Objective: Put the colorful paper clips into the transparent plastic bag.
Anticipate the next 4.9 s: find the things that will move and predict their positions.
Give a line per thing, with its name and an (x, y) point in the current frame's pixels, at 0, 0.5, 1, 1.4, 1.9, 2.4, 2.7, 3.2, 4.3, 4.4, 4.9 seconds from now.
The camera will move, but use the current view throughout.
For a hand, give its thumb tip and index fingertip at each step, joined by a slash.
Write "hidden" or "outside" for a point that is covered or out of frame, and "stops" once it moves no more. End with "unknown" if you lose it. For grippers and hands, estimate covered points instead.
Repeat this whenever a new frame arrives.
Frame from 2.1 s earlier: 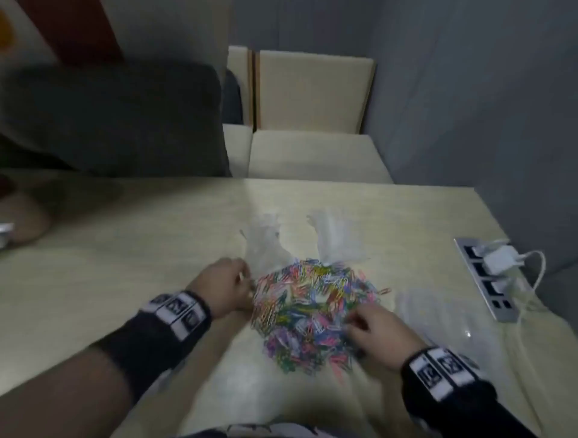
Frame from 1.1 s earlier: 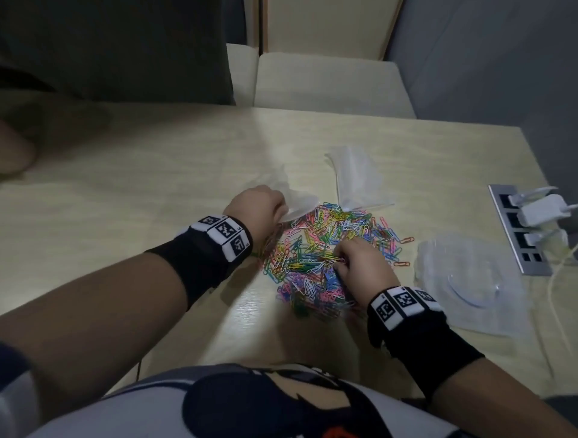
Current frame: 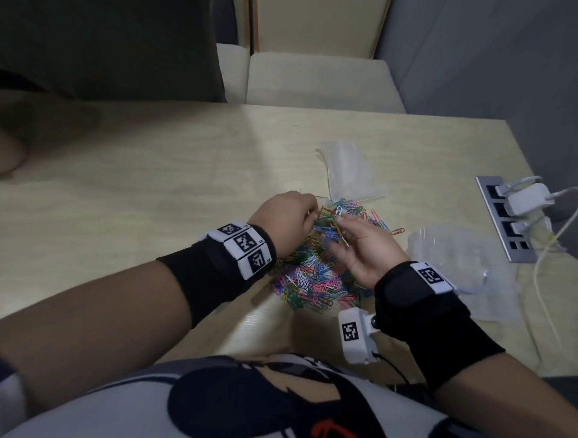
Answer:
small transparent plastic bag: (319, 212) (319, 219) (322, 225) (321, 220) (315, 218) (319, 223) (319, 224) (319, 224) (322, 222) stops
left hand: (317, 208)/(314, 208) (311, 210)/(309, 214) (315, 217)/(314, 221) (317, 216)/(315, 216) (311, 205)/(309, 208) (306, 211)/(304, 211) (307, 212)/(304, 213) (307, 213)/(304, 214) (319, 209)/(318, 213) (317, 207)/(317, 212) (313, 201)/(312, 207)
right hand: (334, 218)/(334, 216) (326, 251)/(322, 243) (334, 230)/(326, 215) (334, 232)/(323, 210) (330, 237)/(318, 221) (342, 252)/(336, 244) (313, 286)/(323, 246) (345, 261)/(332, 251) (334, 217)/(333, 202) (340, 220)/(332, 203) (345, 227)/(344, 225)

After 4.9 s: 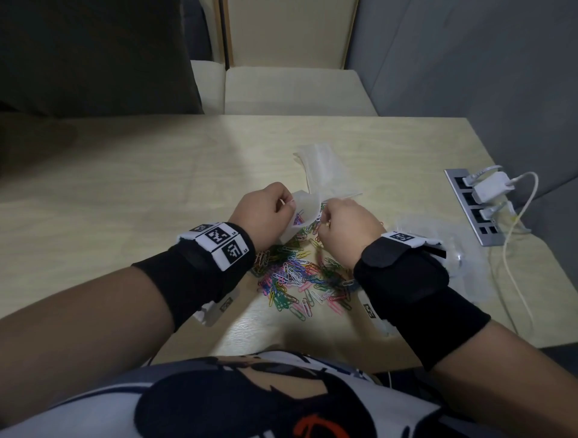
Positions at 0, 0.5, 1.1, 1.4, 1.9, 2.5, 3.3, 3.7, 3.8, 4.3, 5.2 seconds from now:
small transparent plastic bag: (303, 215) (300, 218) (297, 217) (297, 214) (298, 222) (301, 212) (296, 215) (295, 217) (296, 218) (295, 218) (276, 197)
colorful paper clips: (304, 262) (307, 256) (306, 255) (303, 261) (302, 266) (300, 265) (300, 265) (303, 256) (306, 257) (306, 257) (293, 256)
left hand: (293, 199)/(292, 205) (292, 203)/(290, 208) (287, 202)/(286, 207) (290, 199)/(289, 205) (295, 196)/(295, 203) (293, 195)/(293, 202) (287, 196)/(286, 202) (286, 198)/(285, 205) (286, 199)/(286, 205) (286, 199)/(285, 205) (261, 175)/(261, 182)
right hand: (325, 223)/(324, 221) (337, 271)/(332, 257) (338, 248)/(329, 243) (318, 213)/(312, 204) (318, 214)/(296, 205) (296, 220)/(320, 220) (325, 229)/(319, 218) (307, 276)/(322, 238) (310, 279)/(328, 245) (337, 260)/(330, 256) (312, 186)/(307, 182)

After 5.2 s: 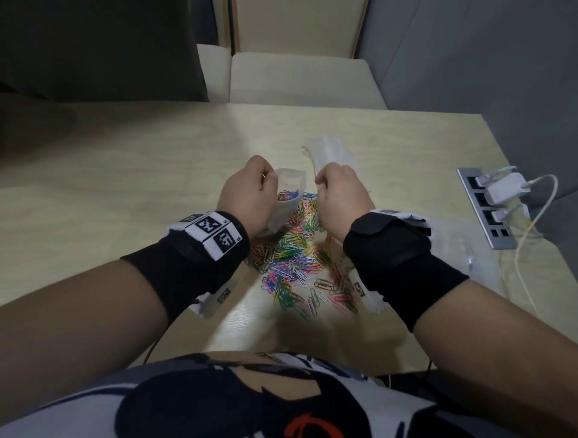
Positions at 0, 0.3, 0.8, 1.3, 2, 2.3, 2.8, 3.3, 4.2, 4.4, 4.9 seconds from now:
small transparent plastic bag: (286, 194) (277, 183) (284, 191) (281, 200) (282, 190) (284, 191) (289, 194) (291, 198) (284, 201) (281, 199) (274, 191)
colorful paper clips: (301, 256) (285, 248) (297, 257) (303, 263) (301, 254) (301, 255) (305, 261) (300, 265) (300, 265) (300, 265) (296, 242)
left hand: (272, 170)/(271, 177) (261, 158)/(261, 166) (270, 168)/(270, 175) (273, 173)/(273, 180) (265, 170)/(266, 178) (270, 172)/(268, 180) (279, 175)/(275, 184) (284, 176)/(281, 185) (279, 177)/(277, 184) (269, 173)/(270, 179) (257, 163)/(258, 169)
right hand: (324, 184)/(318, 179) (275, 263)/(279, 218) (316, 234)/(306, 227) (290, 192)/(288, 176) (303, 245)/(317, 213) (320, 256)/(315, 239) (307, 206)/(311, 203) (310, 186)/(300, 170) (299, 194)/(291, 179) (297, 201)/(289, 185) (285, 310)/(266, 258)

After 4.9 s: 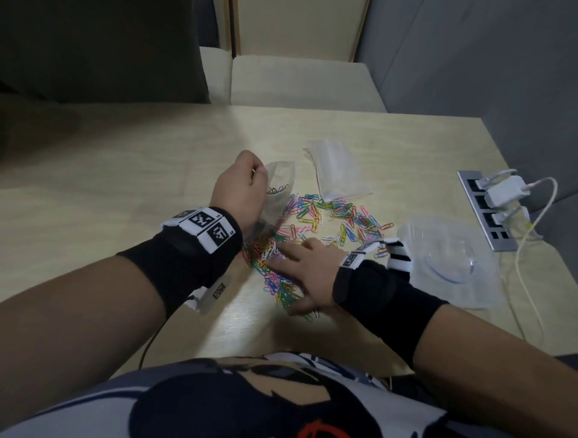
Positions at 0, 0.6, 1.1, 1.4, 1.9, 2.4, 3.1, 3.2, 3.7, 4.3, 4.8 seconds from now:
small transparent plastic bag: (276, 191) (287, 192) (293, 199) (288, 200) (292, 201) (294, 200) (292, 198) (292, 198) (291, 201) (287, 196) (288, 196)
colorful paper clips: (298, 242) (299, 255) (304, 261) (306, 260) (306, 260) (301, 254) (302, 260) stops
left hand: (260, 164)/(261, 170) (275, 171)/(273, 179) (284, 181)/(282, 187) (278, 178)/(276, 185) (279, 181)/(277, 188) (282, 182)/(280, 189) (278, 182)/(276, 187) (278, 181)/(276, 187) (284, 179)/(282, 188) (273, 176)/(274, 184) (275, 176)/(275, 185)
right hand: (287, 310)/(268, 259) (320, 245)/(313, 249) (301, 186)/(301, 176) (311, 190)/(299, 177) (326, 287)/(342, 239) (313, 266)/(316, 243) (327, 212)/(319, 208) (324, 197)/(318, 190) (309, 189)/(301, 173) (318, 190)/(312, 180) (323, 238)/(335, 225)

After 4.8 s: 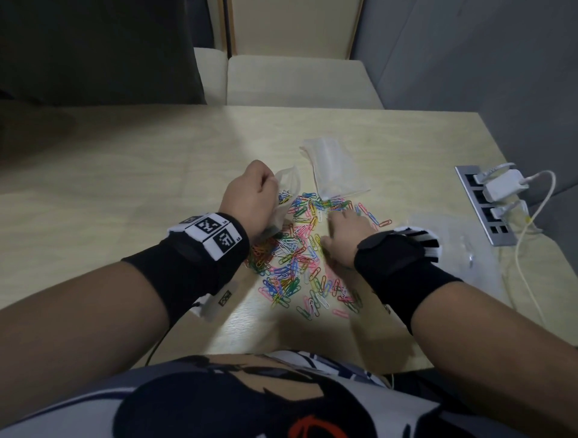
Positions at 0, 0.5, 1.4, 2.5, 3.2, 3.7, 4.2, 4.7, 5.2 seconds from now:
small transparent plastic bag: (284, 194) (281, 194) (286, 198) (261, 175) (254, 177) (266, 183) (274, 190) (266, 191) (228, 175)
colorful paper clips: (301, 254) (291, 255) (304, 264) (295, 252) (277, 255) (288, 264) (294, 263) (288, 262) (288, 262)
left hand: (271, 175)/(271, 184) (267, 172)/(266, 181) (277, 177)/(276, 187) (237, 153)/(241, 158) (231, 153)/(236, 159) (248, 161)/(250, 169) (260, 171)/(259, 179) (251, 168)/(253, 175) (200, 147)/(204, 152)
right hand: (321, 236)/(333, 223) (306, 255)/(294, 242) (303, 187)/(293, 175) (334, 229)/(335, 215) (261, 248)/(274, 214) (304, 236)/(297, 234) (282, 175)/(285, 172) (287, 169)/(278, 157) (285, 192)/(280, 183)

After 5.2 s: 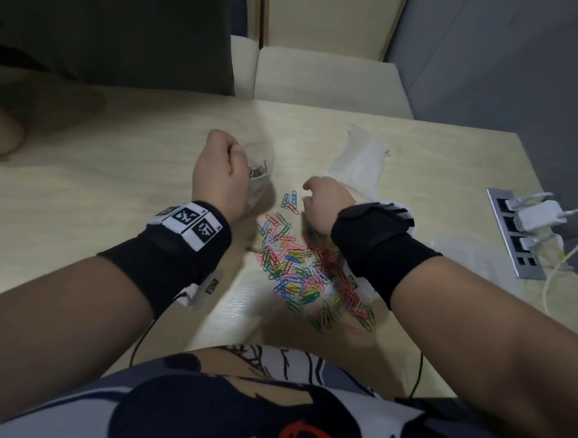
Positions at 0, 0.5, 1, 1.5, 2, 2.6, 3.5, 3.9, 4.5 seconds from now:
small transparent plastic bag: (257, 176) (249, 181) (279, 194) (324, 212) (323, 218) (320, 215) (317, 214) (313, 216) (291, 190)
colorful paper clips: (301, 266) (291, 274) (306, 267) (328, 283) (330, 283) (329, 275) (320, 278) (310, 272) (310, 272)
left hand: (233, 145)/(237, 150) (227, 154)/(231, 159) (263, 170)/(266, 175) (315, 190)/(312, 197) (315, 192)/(312, 200) (308, 189)/(306, 196) (303, 185)/(301, 192) (303, 188)/(301, 194) (269, 160)/(269, 165)
right hand: (311, 197)/(306, 187) (257, 251)/(262, 231) (294, 280)/(287, 259) (337, 239)/(335, 234) (329, 187)/(327, 184) (336, 320)/(359, 255) (345, 220)/(346, 213) (315, 208)/(323, 189) (322, 227)/(329, 215)

